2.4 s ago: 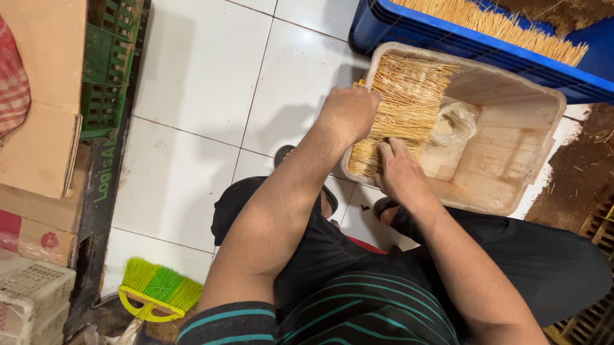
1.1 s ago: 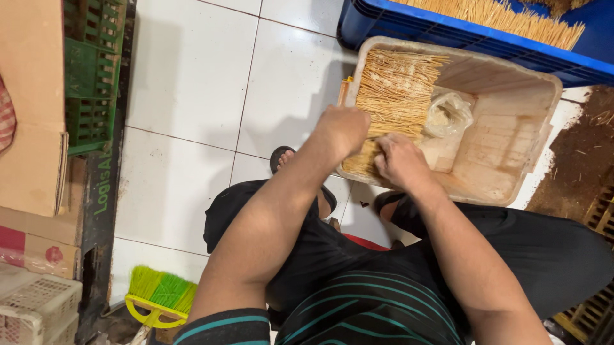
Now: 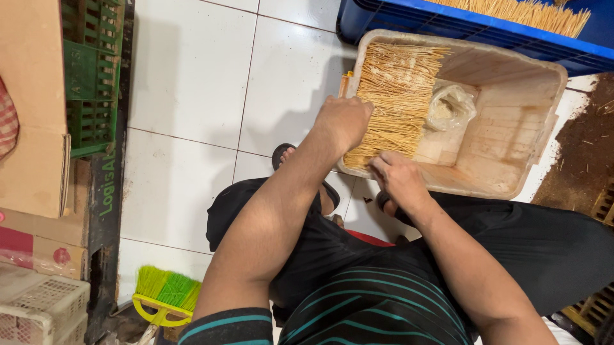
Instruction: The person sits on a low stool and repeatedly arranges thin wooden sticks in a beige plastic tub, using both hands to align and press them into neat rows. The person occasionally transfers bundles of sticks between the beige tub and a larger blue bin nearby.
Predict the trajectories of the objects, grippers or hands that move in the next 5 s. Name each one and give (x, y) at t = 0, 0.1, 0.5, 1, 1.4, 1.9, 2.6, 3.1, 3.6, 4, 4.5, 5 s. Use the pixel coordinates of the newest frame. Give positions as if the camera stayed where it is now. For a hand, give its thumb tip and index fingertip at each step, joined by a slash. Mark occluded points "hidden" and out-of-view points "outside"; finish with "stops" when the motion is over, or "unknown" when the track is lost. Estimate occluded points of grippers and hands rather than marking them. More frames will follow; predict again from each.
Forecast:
right hand: (370, 171)/(372, 164) (366, 170)/(366, 162) (379, 138)/(381, 124) (379, 138)/(385, 112) (382, 136)/(377, 117) (381, 139)/(372, 116) (378, 134)/(378, 126) (380, 155)/(367, 117) (378, 141)/(374, 114) (387, 126)/(383, 120) (386, 141)/(377, 134) (350, 156)/(362, 120)

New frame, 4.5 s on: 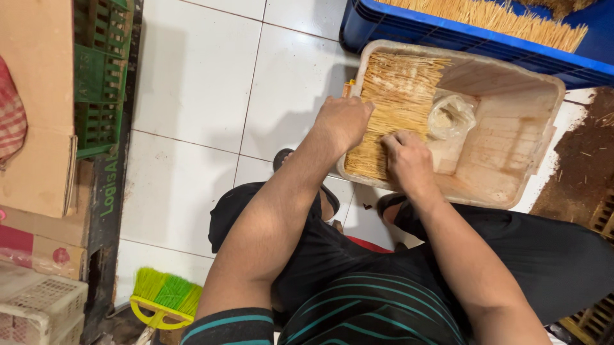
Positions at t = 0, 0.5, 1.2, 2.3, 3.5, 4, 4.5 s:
right hand: (392, 147)/(383, 140) (355, 161)/(368, 126) (384, 121)/(391, 96) (383, 139)/(385, 106) (412, 132)/(395, 105) (402, 112)/(396, 104) (403, 123)/(397, 115)

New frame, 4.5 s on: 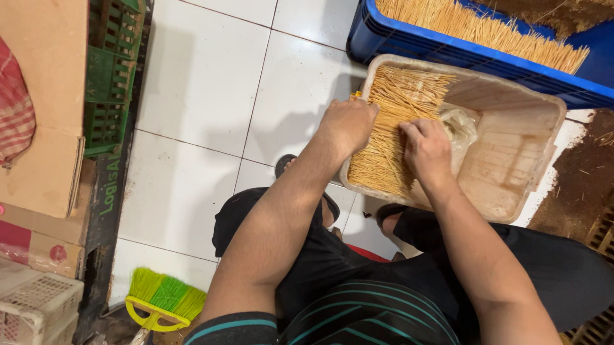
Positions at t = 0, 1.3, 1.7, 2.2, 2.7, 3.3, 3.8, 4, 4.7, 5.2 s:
right hand: (407, 131)/(402, 124) (398, 104)/(405, 83) (399, 103)/(403, 91) (395, 110)/(400, 87) (401, 123)/(402, 90) (422, 111)/(405, 88) (414, 89)/(415, 80) (408, 103)/(403, 95) (413, 107)/(406, 97) (379, 114)/(396, 84)

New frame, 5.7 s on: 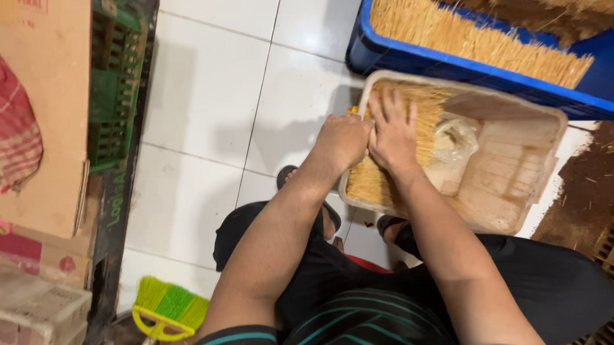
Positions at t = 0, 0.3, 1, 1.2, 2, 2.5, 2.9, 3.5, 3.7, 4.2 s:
left hand: (362, 143)/(366, 129) (361, 143)/(367, 128) (361, 145)/(364, 128) (358, 141)/(363, 127) (347, 169)/(348, 138) (373, 175)/(373, 137) (383, 148)/(386, 108) (379, 158)/(378, 119) (376, 154)/(376, 115) (392, 148)/(394, 108)
right hand: (367, 125)/(372, 94) (451, 108)/(452, 96) (459, 85)/(446, 84) (469, 96)/(447, 95) (447, 144)/(419, 134) (394, 167)/(389, 156) (358, 161)/(367, 137) (374, 124)/(391, 94) (378, 129)/(397, 100) (388, 114)/(398, 87)

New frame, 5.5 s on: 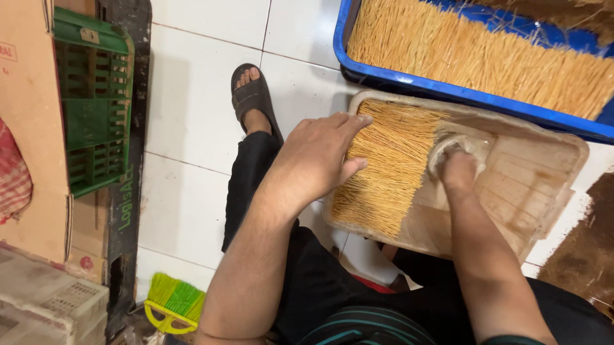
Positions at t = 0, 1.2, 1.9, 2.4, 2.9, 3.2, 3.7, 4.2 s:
clear plastic bag of powder: (458, 156) (458, 156) (458, 156) (458, 156) (458, 156) (458, 156) (458, 156) (444, 156)
left hand: (369, 165)/(367, 113) (361, 183)/(363, 134) (350, 184)/(351, 138) (348, 177)/(348, 132) (343, 171)/(340, 129) (345, 174)/(344, 131) (349, 172)/(346, 129) (352, 167)/(349, 122)
right hand: (443, 157)/(443, 154) (429, 124)/(418, 106) (400, 133)/(431, 102) (467, 113)/(449, 103) (472, 137)/(450, 129) (371, 169)/(392, 135) (360, 187)/(376, 151) (457, 140)/(456, 141)

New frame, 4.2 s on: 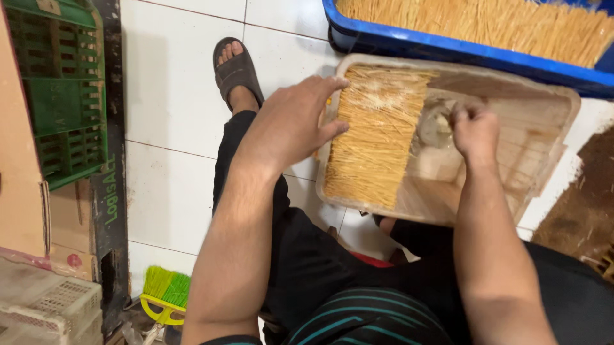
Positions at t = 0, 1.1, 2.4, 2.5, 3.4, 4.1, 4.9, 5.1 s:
bunch of thin wooden sticks: (374, 136) (374, 136) (398, 128) (394, 129) (392, 134) (395, 122) (390, 126) (389, 134)
clear plastic bag of powder: (441, 125) (434, 142) (462, 135) stops
left hand: (348, 129)/(342, 83) (353, 129)/(350, 85) (341, 132)/(338, 89) (342, 136)/(335, 91) (337, 137)/(330, 91) (339, 134)/(332, 90) (328, 142)/(324, 100) (328, 145)/(321, 105)
right hand: (453, 107)/(452, 109) (433, 113)/(431, 104) (355, 141)/(370, 107) (356, 153)/(370, 118) (370, 104)/(398, 63) (495, 52)/(485, 56) (448, 138)/(428, 135) (405, 155)/(426, 133)

